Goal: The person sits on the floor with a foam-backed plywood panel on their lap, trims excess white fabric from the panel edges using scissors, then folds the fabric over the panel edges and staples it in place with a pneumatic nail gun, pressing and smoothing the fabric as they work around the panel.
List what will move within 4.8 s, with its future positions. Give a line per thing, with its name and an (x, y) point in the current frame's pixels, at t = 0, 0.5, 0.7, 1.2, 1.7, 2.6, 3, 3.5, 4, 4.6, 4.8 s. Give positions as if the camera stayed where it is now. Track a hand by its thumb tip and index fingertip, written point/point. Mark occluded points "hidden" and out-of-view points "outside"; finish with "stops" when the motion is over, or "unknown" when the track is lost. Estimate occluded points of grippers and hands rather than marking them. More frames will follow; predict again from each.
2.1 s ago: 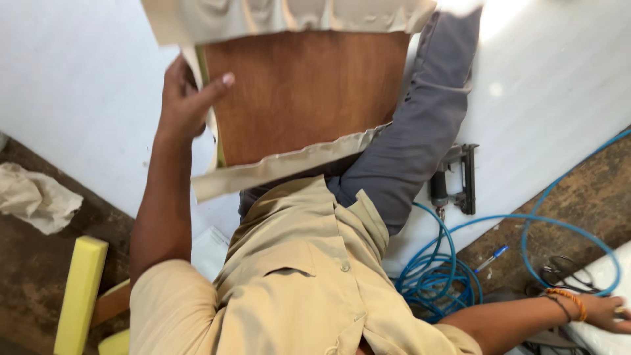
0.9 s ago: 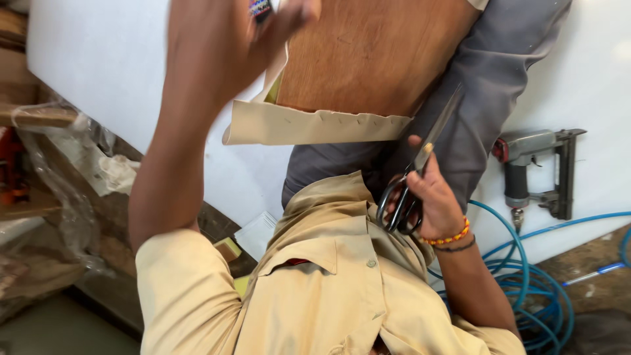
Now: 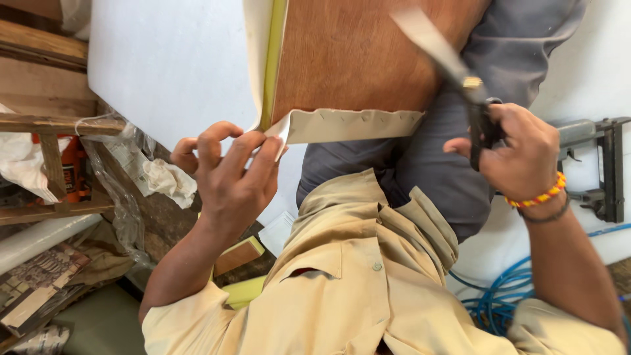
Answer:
fabric-covered plywood panel: (360, 54) (356, 47) (332, 42) (326, 45) (321, 49) (351, 53) (359, 43) (360, 26) (366, 20) stops
large black scissors: (471, 85) (367, 80) (346, 76) (349, 76) (338, 81) (339, 129) (305, 133) (307, 134) (304, 141) (354, 95) (359, 74)
small white fabric scrap: hidden hidden hidden hidden hidden (259, 148) (253, 150) (247, 152) (241, 163) (161, 113) hidden
left hand: (274, 143)/(273, 141) (274, 140)/(273, 136) (279, 145)/(277, 140) (273, 142)/(267, 134) (271, 146)/(264, 138) (257, 163)/(250, 160) (254, 169)/(249, 170) (256, 164)/(252, 160) (250, 173)/(240, 170) (114, 92)/(99, 79) outside
right hand: (449, 146)/(487, 116) (401, 83)/(429, 47) (396, 34)/(404, 25) (410, 18)/(424, 28) (401, 25)/(407, 30) (353, 145)/(385, 127) (313, 154)/(348, 133) (317, 147)/(350, 140) (310, 157)/(345, 150) (348, 173)/(350, 150) (393, 147)/(348, 137)

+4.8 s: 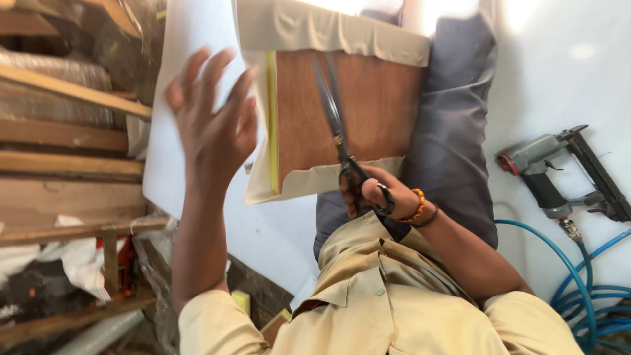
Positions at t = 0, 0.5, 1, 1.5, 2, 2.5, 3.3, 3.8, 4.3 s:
large black scissors: (342, 146) (319, 106) (334, 99) (333, 83) (322, 87) (326, 77) (366, 91) (322, 17) (316, 22)
left hand: (236, 103)/(238, 84) (268, 19)/(271, 20) (268, 28)/(277, 25) (276, 31)/(282, 30) (270, 33)/(278, 31) (265, 27)/(278, 31) outside outside outside
right hand: (375, 189)/(346, 190) (358, 139)/(326, 164) (370, 129)/(337, 159) (367, 111)/(333, 141) (336, 124)/(331, 143) (348, 112)/(337, 135) (358, 148)/(382, 131) (317, 88)/(351, 58) (323, 82)/(348, 65)

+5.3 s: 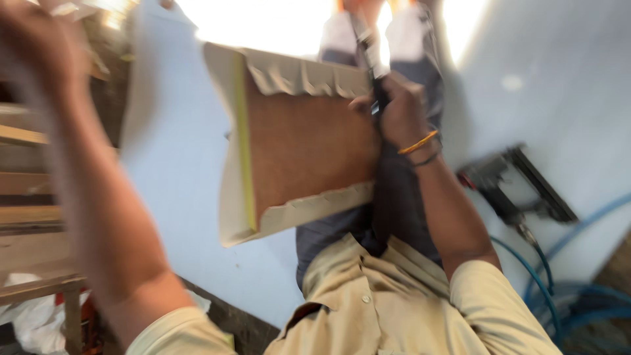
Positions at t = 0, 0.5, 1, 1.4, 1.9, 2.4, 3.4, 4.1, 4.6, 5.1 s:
fabric-covered plywood panel: (308, 146) (303, 148) (286, 165) (206, 111) (365, 140) (370, 149) (384, 142) (391, 144) (387, 147) (384, 145)
large black scissors: (376, 71) (512, 80) (507, 67) (502, 82) (502, 82) (507, 63) (551, 44) (342, 114) (348, 106) (338, 97)
small white fabric scrap: (212, 76) (200, 99) stops
right hand: (356, 99)/(380, 96) (475, 88)/(509, 92) (478, 90)/(498, 81) (417, 122)/(409, 80) (422, 133)/(414, 111) (476, 83)/(493, 85) (508, 110)/(506, 102) (358, 155)/(385, 132) (366, 146)/(393, 120) (361, 126)/(380, 99)

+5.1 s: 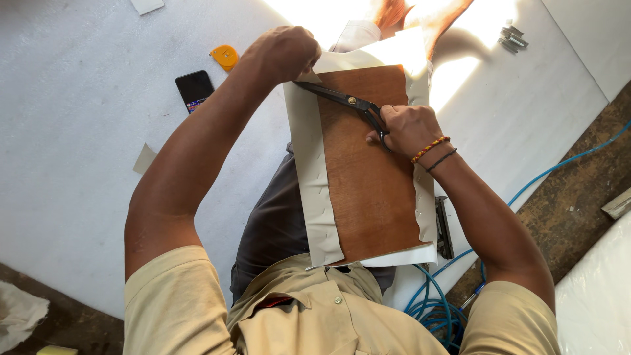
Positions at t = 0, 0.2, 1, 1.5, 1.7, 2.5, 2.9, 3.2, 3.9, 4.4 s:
large black scissors: (353, 102) (352, 101) (346, 104) (343, 108) (342, 109) (325, 140) (309, 120) (302, 112) (297, 103) (298, 101)
small white fabric scrap: hidden hidden hidden hidden hidden (267, 86) (265, 87) (266, 82) (263, 81) (261, 60)
left hand: (305, 63)/(305, 66) (305, 64)/(307, 66) (292, 60)/(301, 59) (278, 51)/(289, 50) (277, 51)/(289, 49) (264, 63)/(264, 70) (271, 73)/(260, 52) (272, 73)/(257, 52) (268, 74)/(257, 50) (260, 73)/(252, 48)
right hand: (365, 140)/(392, 124) (364, 141)/(392, 124) (357, 141)/(385, 130) (349, 149)/(381, 138) (351, 146)/(379, 139) (353, 165)/(344, 181) (335, 137)/(325, 161) (322, 124)/(311, 153) (306, 126)/(308, 147) (308, 126)/(308, 146)

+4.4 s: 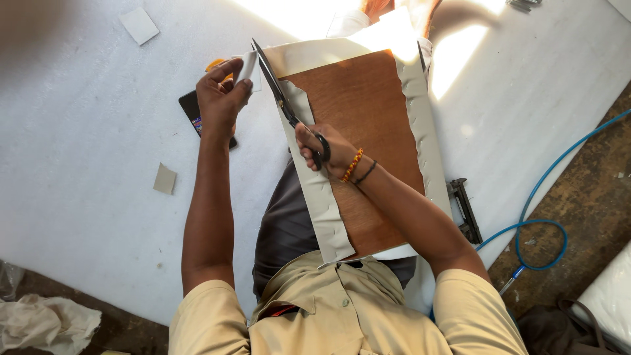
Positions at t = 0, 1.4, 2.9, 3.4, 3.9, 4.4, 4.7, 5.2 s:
fabric-covered plywood panel: (360, 150) (389, 207) (388, 203) stops
large black scissors: (282, 105) (354, 202) (314, 198) (315, 197) (346, 197) (339, 151) (329, 144) (330, 145)
small white fabric scrap: (246, 69) (205, 79) stops
left hand: (248, 82)/(238, 59) (262, 273)/(261, 266) (290, 149)/(292, 148) (288, 142)/(290, 144) (290, 130)/(291, 128) (295, 118)/(295, 119) (292, 118)/(293, 121) (287, 113)/(293, 120)
right hand: (298, 127)/(304, 146) (373, 245)/(366, 246) (324, 229)/(326, 241) (329, 225)/(331, 240) (349, 245)/(371, 232) (347, 196)/(379, 170) (338, 186)/(367, 160) (344, 180)/(371, 163)

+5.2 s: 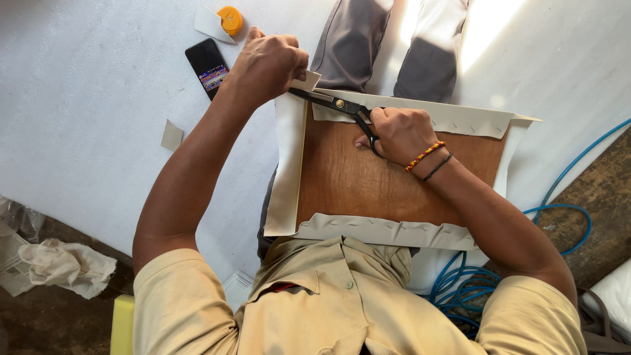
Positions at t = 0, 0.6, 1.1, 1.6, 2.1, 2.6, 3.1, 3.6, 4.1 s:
fabric-covered plywood panel: (394, 170) (394, 171) (394, 171) (385, 176) (387, 171) (357, 94) (340, 114) (402, 136) (343, 148)
large black scissors: (340, 104) (353, 113) (507, 139) (539, 148) (534, 163) stops
small white fabric scrap: (307, 81) (276, 39) (226, 61) stops
left hand: (295, 66)/(301, 74) (272, 26)/(269, 26) (253, 134)/(263, 135) (273, 177)/(275, 175) (285, 172)/(285, 168) (270, 84)/(272, 60) (299, 104)/(324, 86) (354, 162)/(367, 109) (322, 119)/(351, 72)
right hand: (353, 143)/(383, 127) (365, 147)/(394, 137) (475, 158)/(496, 164) (498, 157)/(518, 175) (490, 162)/(478, 157) (429, 75)/(421, 62) (373, 102)/(366, 98) (381, 147)/(370, 129) (356, 162)/(362, 138)

